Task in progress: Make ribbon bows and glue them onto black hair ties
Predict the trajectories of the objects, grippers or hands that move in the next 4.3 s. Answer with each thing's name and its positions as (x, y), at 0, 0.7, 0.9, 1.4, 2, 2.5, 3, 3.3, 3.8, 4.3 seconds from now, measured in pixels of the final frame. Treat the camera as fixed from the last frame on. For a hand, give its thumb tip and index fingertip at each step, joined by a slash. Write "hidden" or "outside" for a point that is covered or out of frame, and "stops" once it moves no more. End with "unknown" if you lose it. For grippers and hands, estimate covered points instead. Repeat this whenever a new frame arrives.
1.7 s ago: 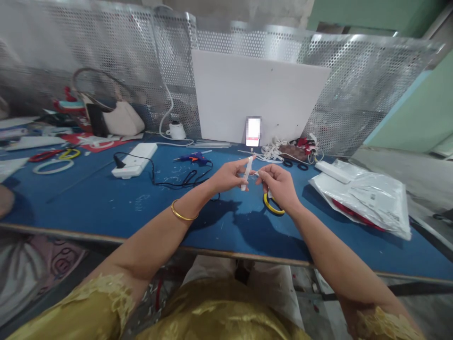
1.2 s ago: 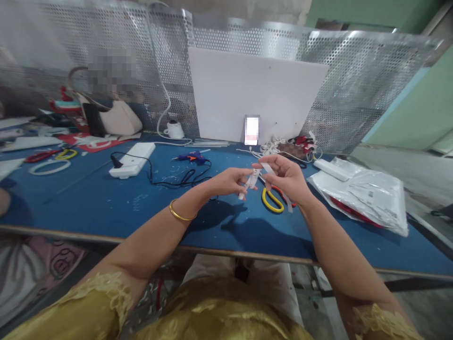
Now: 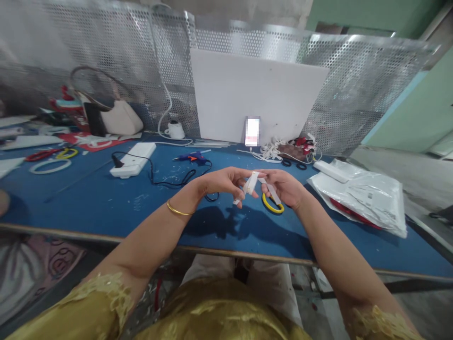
white ribbon: (253, 181) (248, 173) (246, 169) (243, 162) (251, 175) (252, 180) (253, 177) (253, 180) (252, 183) (255, 185)
left hand: (246, 201)/(265, 177) (245, 190)/(259, 161) (245, 184)/(255, 154) (245, 173)/(247, 145) (248, 185)/(255, 157) (252, 194)/(264, 169) (254, 193)/(263, 169) (259, 194)/(266, 174) (261, 188)/(265, 182) (259, 193)/(265, 191)
right hand: (267, 185)/(254, 175) (256, 184)/(252, 173) (253, 176)/(254, 171) (253, 178)/(251, 182) (256, 178)/(251, 173) (256, 177)/(253, 179) (260, 172)/(263, 179) (258, 174)/(259, 179) (255, 177)/(257, 180) (256, 183)/(256, 172)

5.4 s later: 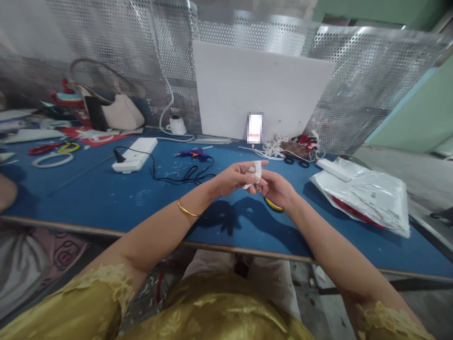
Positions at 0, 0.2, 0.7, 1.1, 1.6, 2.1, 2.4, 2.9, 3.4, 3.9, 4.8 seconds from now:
right hand: (258, 173)/(255, 173) (259, 172)/(261, 172) (261, 171)/(263, 176) (268, 167)/(268, 172) (265, 168)/(263, 172) (257, 174)/(251, 176) (258, 177)/(251, 177) (260, 174)/(264, 168) (257, 174)/(257, 173) (257, 174)/(257, 176) (263, 171)/(264, 176)

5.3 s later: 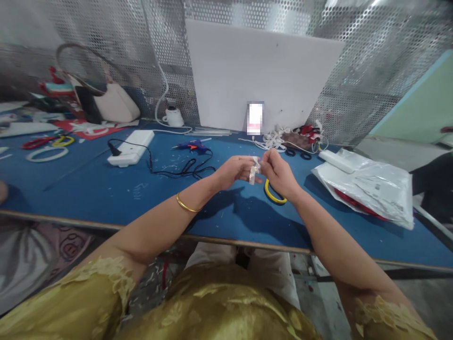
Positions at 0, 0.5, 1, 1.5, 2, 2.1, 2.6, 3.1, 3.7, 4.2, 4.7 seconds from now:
left hand: (257, 165)/(264, 163) (251, 148)/(265, 167) (261, 163)/(265, 164) (260, 163)/(261, 164) (261, 164)/(265, 165) (260, 166)/(266, 165) (260, 163)/(264, 166) (255, 161)/(258, 158) (258, 166)/(262, 164) (259, 162)/(258, 165) (258, 163)/(253, 165)
right hand: (261, 163)/(263, 164) (252, 177)/(249, 179) (264, 157)/(270, 165) (263, 158)/(270, 166) (262, 159)/(269, 166) (262, 159)/(268, 166) (259, 164)/(263, 170) (260, 161)/(263, 166) (260, 160)/(262, 163) (263, 160)/(266, 166) (265, 158)/(268, 164)

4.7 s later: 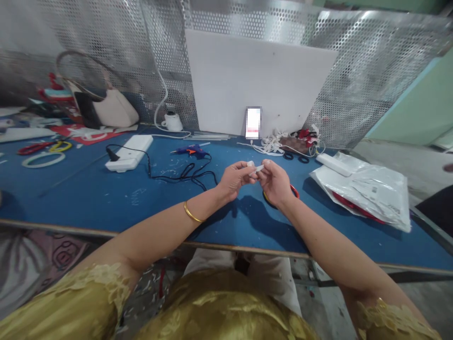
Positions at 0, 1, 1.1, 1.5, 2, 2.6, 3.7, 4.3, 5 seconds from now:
left hand: (257, 168)/(252, 169) (250, 168)/(247, 165) (250, 168)/(246, 165) (247, 168)/(244, 164) (251, 171)/(248, 168) (254, 171)/(249, 170) stops
right hand: (264, 163)/(267, 169) (255, 170)/(258, 173) (255, 169)/(258, 172) (257, 173)/(256, 174) (260, 168)/(259, 170) (260, 164)/(262, 168) (257, 170)/(254, 168) (255, 170)/(255, 169) (258, 169)/(258, 165)

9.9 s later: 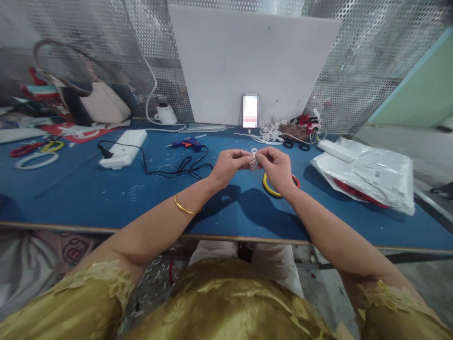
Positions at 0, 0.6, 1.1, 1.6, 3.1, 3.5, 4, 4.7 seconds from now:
left hand: (255, 158)/(254, 159) (253, 164)/(253, 164) (254, 160)/(251, 161) (258, 161)/(252, 164) (243, 149)/(241, 153) (246, 151)/(243, 155) (256, 156)/(254, 157) (254, 157)/(251, 154)
right hand: (258, 155)/(257, 160) (256, 160)/(255, 163) (261, 156)/(258, 159) (258, 158)/(256, 162) (252, 164)/(253, 172) (251, 162)/(253, 164) (260, 155)/(261, 156) (257, 157)/(257, 160)

